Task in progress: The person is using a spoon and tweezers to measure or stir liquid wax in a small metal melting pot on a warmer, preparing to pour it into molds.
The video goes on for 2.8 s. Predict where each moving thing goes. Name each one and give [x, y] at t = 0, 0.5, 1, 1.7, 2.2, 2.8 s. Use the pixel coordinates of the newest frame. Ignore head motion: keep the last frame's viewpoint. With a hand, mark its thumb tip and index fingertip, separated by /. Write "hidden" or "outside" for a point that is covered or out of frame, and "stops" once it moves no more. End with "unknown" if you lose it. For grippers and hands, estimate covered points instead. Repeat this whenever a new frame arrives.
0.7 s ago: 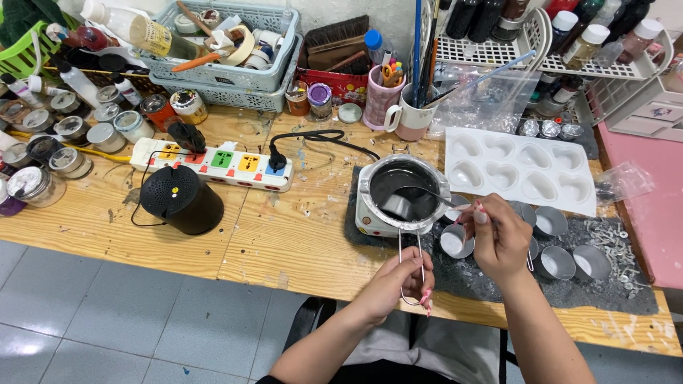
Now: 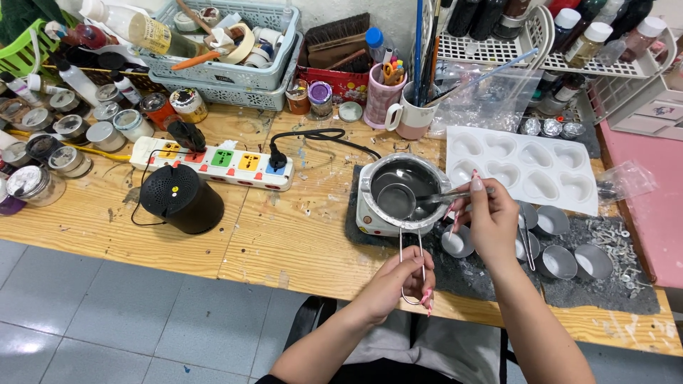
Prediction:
small metal ladle spoon: [427, 199] [430, 187] [438, 194] [445, 184] stops
right hand: [476, 182]/[462, 191] [475, 173]/[464, 179] [493, 164]/[478, 177] [506, 156]/[489, 169] stops

